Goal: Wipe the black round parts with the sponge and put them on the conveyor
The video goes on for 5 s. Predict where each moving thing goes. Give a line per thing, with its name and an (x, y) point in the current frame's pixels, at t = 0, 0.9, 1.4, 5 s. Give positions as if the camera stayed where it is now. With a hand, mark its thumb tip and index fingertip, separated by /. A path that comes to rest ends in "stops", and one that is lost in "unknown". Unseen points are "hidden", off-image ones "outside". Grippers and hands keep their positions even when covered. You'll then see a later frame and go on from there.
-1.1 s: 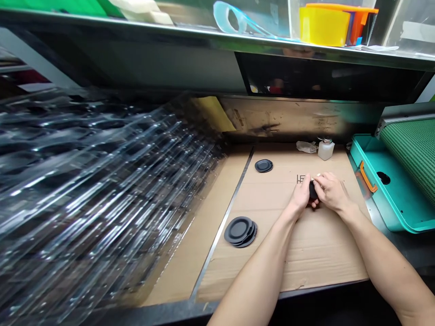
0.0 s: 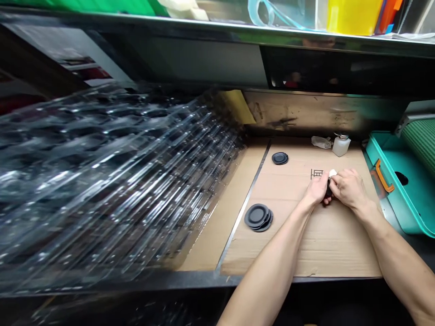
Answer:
black round part: (329, 189) (323, 184) (265, 206) hidden
left hand: (329, 169)/(334, 190) (316, 171)/(332, 181) (269, 195)/(273, 189) (334, 303)/(334, 299)
right hand: (331, 179)/(334, 185) (354, 171)/(354, 165) (332, 178)/(333, 173) outside

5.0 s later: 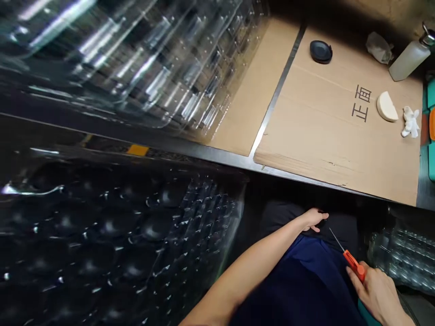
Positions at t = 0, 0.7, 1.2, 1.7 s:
orange air blow gun: (353, 264) (346, 256) (342, 252) (340, 250)

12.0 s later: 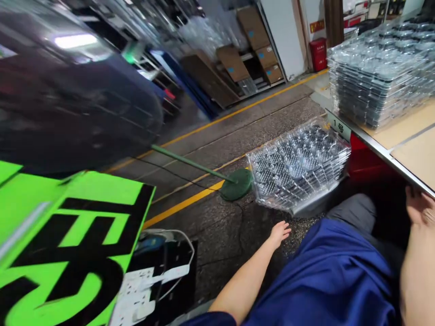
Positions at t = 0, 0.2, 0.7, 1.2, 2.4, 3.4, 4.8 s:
left hand: (287, 223)/(286, 220) (281, 212)/(284, 213) (280, 209)/(285, 209) (281, 208)/(284, 209) (275, 205)/(277, 207) (276, 210)/(280, 207) (280, 210)/(284, 204)

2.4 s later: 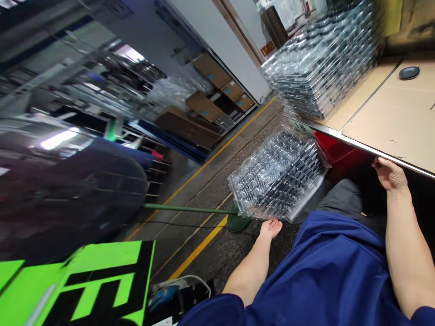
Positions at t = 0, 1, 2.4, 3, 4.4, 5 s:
left hand: (271, 216)/(275, 217) (274, 220)/(277, 216) (277, 219)/(280, 212) (276, 210)/(281, 210) stops

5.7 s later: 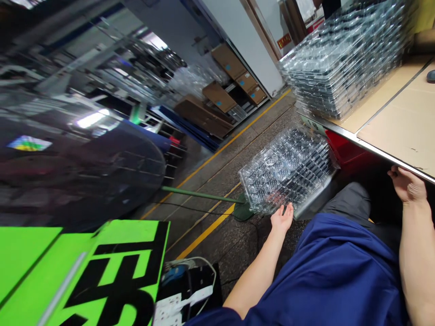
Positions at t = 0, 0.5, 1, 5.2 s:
left hand: (281, 210)/(282, 205) (276, 210)/(281, 203) (278, 209)/(281, 202) (399, 159)/(382, 145)

